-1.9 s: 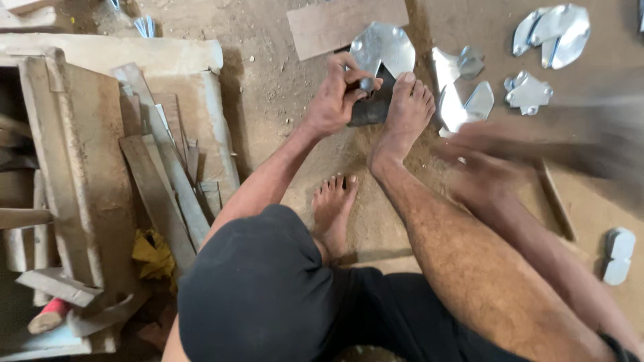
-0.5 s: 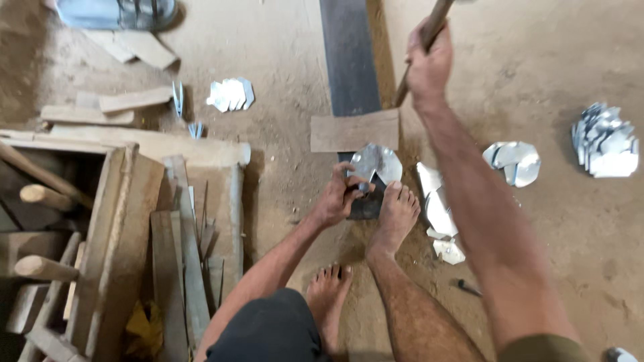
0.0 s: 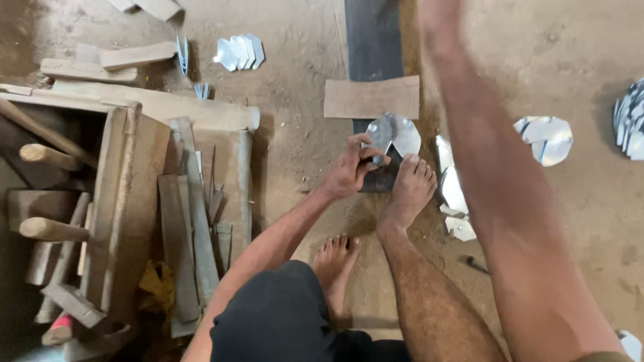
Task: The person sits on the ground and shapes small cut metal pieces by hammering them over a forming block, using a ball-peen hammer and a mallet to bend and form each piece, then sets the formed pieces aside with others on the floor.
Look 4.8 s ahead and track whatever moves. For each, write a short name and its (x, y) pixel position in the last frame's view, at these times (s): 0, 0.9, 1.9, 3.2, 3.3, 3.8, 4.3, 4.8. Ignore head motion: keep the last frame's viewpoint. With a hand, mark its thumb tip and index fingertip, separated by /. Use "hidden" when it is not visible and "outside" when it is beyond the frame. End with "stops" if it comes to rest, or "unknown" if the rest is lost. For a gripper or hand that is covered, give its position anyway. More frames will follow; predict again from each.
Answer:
wooden-handled hammer with a heavy head: (505, 57) (534, 209) (421, 176) hidden hidden (417, 166) (405, 170) (398, 166)
short steel punch: (378, 160) (376, 159) (377, 161) (379, 150) (379, 149) (361, 121) (365, 130) (364, 129)
left hand: (372, 157)/(371, 137) (369, 161)/(374, 134) (368, 150)/(376, 136) (374, 155)/(374, 120) (376, 155)/(375, 123) (360, 125)/(347, 98) (365, 134)/(350, 109) (365, 131)/(352, 106)
right hand: outside (457, 204)/(457, 198) (463, 218)/(460, 219) (411, 139)/(414, 142) (411, 144)/(416, 146) (426, 200)/(437, 205) (411, 195)/(419, 190) (411, 196)/(422, 179)

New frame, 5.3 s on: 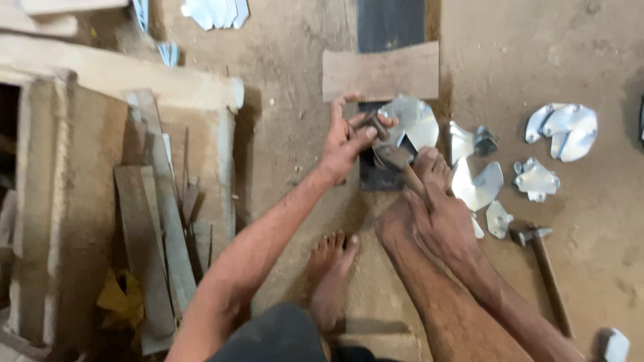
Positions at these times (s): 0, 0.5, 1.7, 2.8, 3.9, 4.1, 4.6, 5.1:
wooden-handled hammer with a heavy head: (406, 171) (427, 182) (473, 269) (473, 269) (473, 269) (473, 269) (473, 269) hidden
short steel punch: (376, 125) (377, 120) (313, 197) stops
notched shiny metal plate with dimples: (410, 121) (410, 121) (412, 109) (389, 193) (580, 124) (572, 123) (581, 122) (581, 122)
notched shiny metal plate: (476, 187) (476, 187) (476, 187) (476, 187) (476, 187) (476, 187) (469, 178) (436, 193)
left hand: (373, 130)/(360, 97) (374, 128)/(363, 97) (362, 222)/(361, 207) (375, 195)/(379, 184) (376, 274)/(378, 257) (373, 275)/(379, 255) (398, 274)/(402, 252) (410, 247)/(442, 200)
right hand: (412, 201)/(425, 190) (417, 204)/(427, 195) (446, 124)/(434, 126) (419, 223)/(415, 215) (588, 134)/(589, 132) (583, 133)/(583, 135) (464, 179)/(489, 160) (438, 204)/(448, 181)

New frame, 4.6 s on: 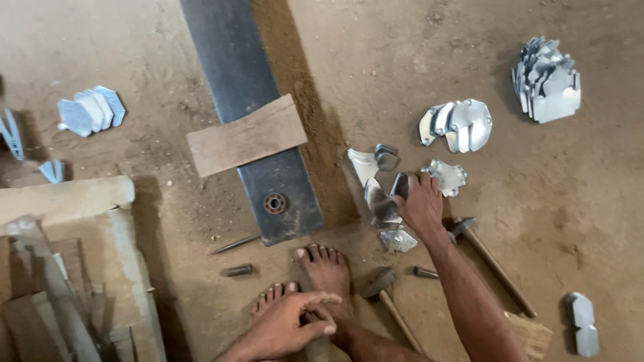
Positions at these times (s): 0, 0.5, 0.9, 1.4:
notched shiny metal plate: (388, 202) (322, 247) (249, 213) (223, 210)
left hand: (333, 329)/(338, 300) (342, 293)/(351, 242) (287, 235)/(255, 179) (275, 206)/(248, 162)
right hand: (395, 198)/(411, 174) (370, 234)/(374, 208) (323, 184)/(323, 158) (292, 201)/(292, 169)

